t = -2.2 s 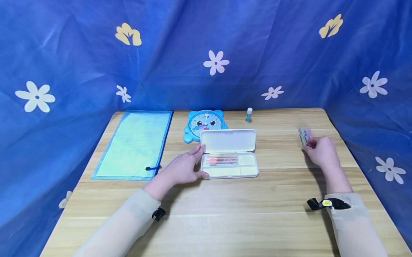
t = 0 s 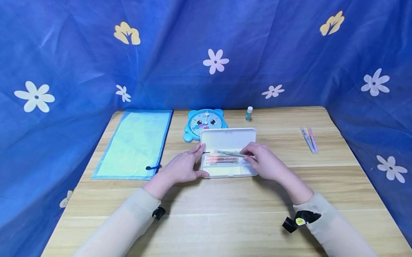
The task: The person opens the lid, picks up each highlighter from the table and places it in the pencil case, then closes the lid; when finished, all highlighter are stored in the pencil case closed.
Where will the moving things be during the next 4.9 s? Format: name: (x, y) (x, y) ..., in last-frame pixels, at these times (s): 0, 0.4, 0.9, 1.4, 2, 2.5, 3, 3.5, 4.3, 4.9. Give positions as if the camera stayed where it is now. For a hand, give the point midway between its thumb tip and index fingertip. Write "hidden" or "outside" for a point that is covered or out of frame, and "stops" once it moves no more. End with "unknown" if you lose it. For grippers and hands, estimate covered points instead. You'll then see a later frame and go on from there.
pale green highlighter: (231, 153) (227, 166) (224, 171) stops
blue highlighter: (308, 141) (308, 141) (308, 141) (308, 141) (308, 141) (308, 141) (307, 138) (307, 138) (296, 138) (270, 140)
right hand: (232, 156) (223, 166) (220, 171) (225, 164) (250, 148) (279, 142) (298, 142) (299, 144) (291, 143) (265, 143)

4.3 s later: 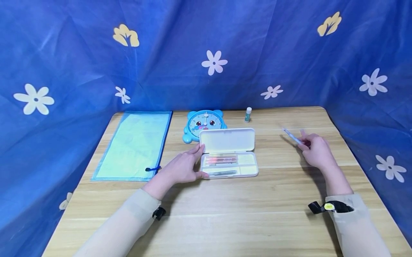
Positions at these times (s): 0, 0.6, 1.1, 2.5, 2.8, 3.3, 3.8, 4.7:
blue highlighter: (295, 138) (268, 140) (240, 152) (223, 169) stops
right hand: (290, 143) (264, 143) (236, 155) (220, 166) (235, 156) (271, 140) (296, 138) (296, 145)

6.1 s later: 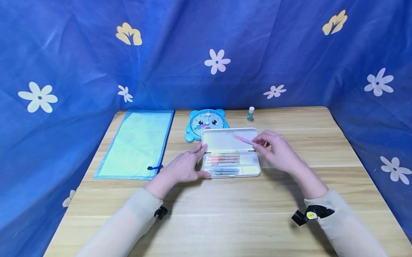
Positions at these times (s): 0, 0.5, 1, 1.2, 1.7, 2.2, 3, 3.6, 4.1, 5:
pink highlighter: (247, 141) (229, 161) (223, 167) stops
right hand: (243, 145) (222, 163) (218, 169) (218, 170) (224, 158) (241, 140) (246, 129) (245, 133) (244, 135) (245, 138)

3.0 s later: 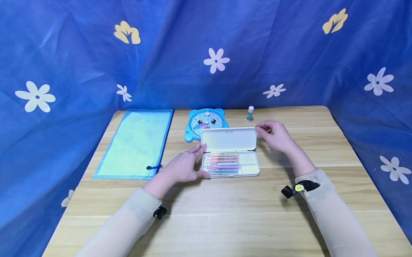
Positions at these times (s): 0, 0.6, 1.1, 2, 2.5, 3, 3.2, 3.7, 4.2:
white hinged pencil case: (230, 152) (230, 152) (230, 152) (230, 155) (231, 158) (231, 163) stops
right hand: (246, 128) (244, 132) (244, 135) (244, 138) (246, 144) (247, 152) (247, 154) (244, 160) (242, 163)

